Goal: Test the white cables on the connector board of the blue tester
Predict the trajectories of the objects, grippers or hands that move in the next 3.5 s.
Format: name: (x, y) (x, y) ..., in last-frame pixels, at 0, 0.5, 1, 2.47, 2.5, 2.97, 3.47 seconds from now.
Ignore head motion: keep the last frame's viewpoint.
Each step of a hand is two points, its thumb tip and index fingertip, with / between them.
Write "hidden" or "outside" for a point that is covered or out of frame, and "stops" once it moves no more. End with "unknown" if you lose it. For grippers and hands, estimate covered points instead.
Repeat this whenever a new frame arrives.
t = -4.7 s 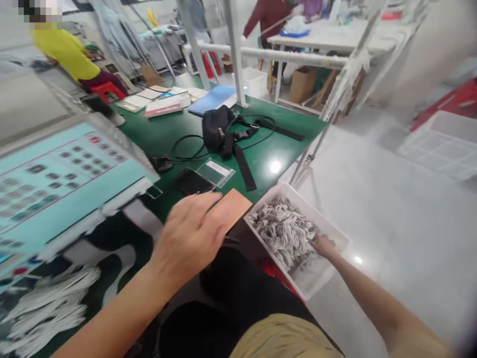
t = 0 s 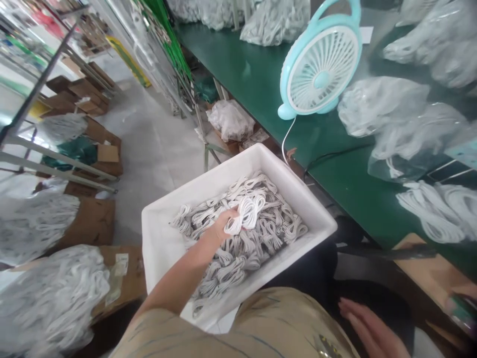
coiled white cable: (253, 207) (402, 334) outside outside outside outside outside
coiled white cable: (236, 221) (357, 323) (412, 352) (410, 317) (410, 317) (412, 319) (413, 321)
left hand: (242, 212)/(249, 208) (372, 341)/(363, 319) outside (455, 332)/(426, 317) (456, 332)/(427, 318) (455, 332)/(427, 317) (452, 332)/(429, 321)
right hand: (350, 319)/(339, 305) (407, 344)/(401, 335) outside outside/(467, 347) outside/(467, 346) outside/(465, 344) outside/(467, 347)

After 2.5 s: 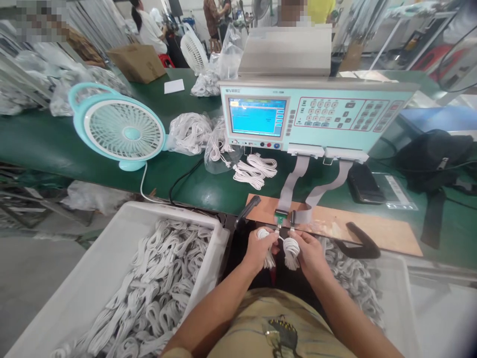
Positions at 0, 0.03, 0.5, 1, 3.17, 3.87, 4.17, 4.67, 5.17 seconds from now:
coiled white cable: (265, 246) (265, 246) (268, 245) (268, 246) (273, 276) (284, 291) (290, 283) (284, 282) (269, 281)
left hand: (279, 234)/(274, 237) (279, 234)/(274, 237) (280, 234)/(275, 236) (280, 235)/(276, 238) (268, 242)/(276, 253) (289, 261)/(284, 270) (293, 274)/(292, 273) (286, 265)/(283, 271) (284, 265)/(278, 267)

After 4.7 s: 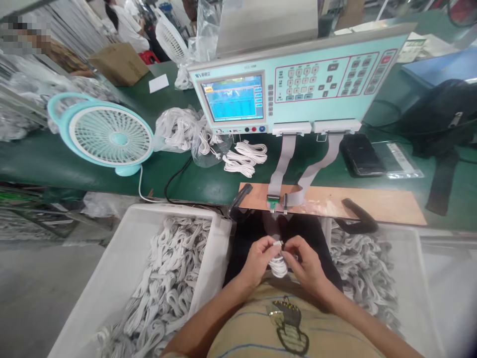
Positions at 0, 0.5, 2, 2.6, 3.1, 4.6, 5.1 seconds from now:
coiled white cable: (278, 263) (265, 264) (285, 232) (284, 232) (286, 228) hidden hidden
left hand: (280, 247)/(278, 253) (277, 247)/(273, 249) (271, 223)/(273, 230) (271, 221)/(274, 230) (270, 219)/(272, 228) (187, 256)/(184, 254) (193, 268)/(188, 272)
right hand: (286, 252)/(285, 254) (272, 266)/(271, 269) (283, 218)/(279, 222) (283, 218)/(279, 219) (283, 215)/(281, 217) unknown

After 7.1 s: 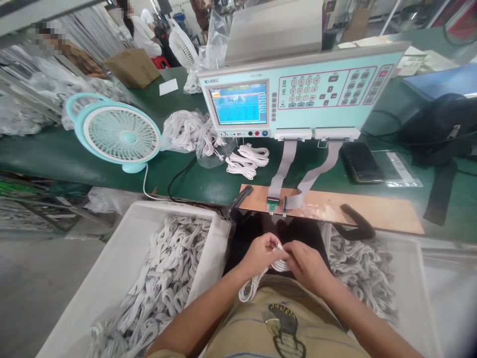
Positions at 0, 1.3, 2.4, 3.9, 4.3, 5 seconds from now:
coiled white cable: (280, 262) (286, 241) (278, 231) (325, 270) hidden hidden
coiled white cable: (251, 284) (258, 268) (262, 258) (263, 270) (287, 263) (284, 256)
left hand: (288, 254)/(280, 249) (281, 230)/(279, 236) (273, 217)/(277, 226) (272, 225)/(280, 234) (287, 228)/(288, 233) (287, 255)/(284, 249)
right hand: (289, 254)/(283, 254) (284, 223)/(282, 228) (282, 219)/(280, 221) (318, 248)/(323, 258) (287, 261)/(281, 261) (294, 253)/(287, 250)

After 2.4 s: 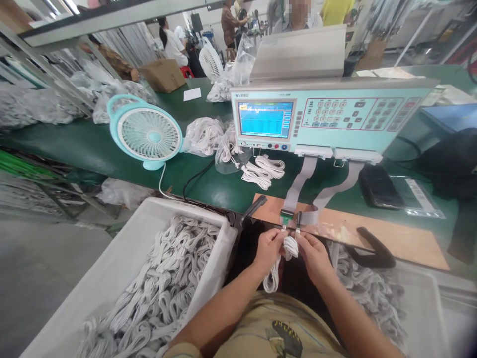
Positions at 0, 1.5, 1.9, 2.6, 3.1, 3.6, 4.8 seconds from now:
coiled white cable: (291, 247) (339, 296) hidden hidden hidden hidden hidden
coiled white cable: (272, 273) (274, 287) (300, 283) (296, 274) (305, 267) (304, 253) (290, 251)
left hand: (286, 232)/(288, 241) (286, 239)/(293, 250) (302, 244)/(302, 250) (300, 273)/(296, 266) (300, 267)/(302, 262) (287, 246)/(284, 249) (281, 245)/(278, 246)
right hand: (296, 234)/(292, 236) (332, 271)/(336, 282) (300, 280)/(293, 279) (307, 273)/(299, 268) (304, 263)/(296, 259) (318, 247)/(309, 246) (296, 236)/(290, 239)

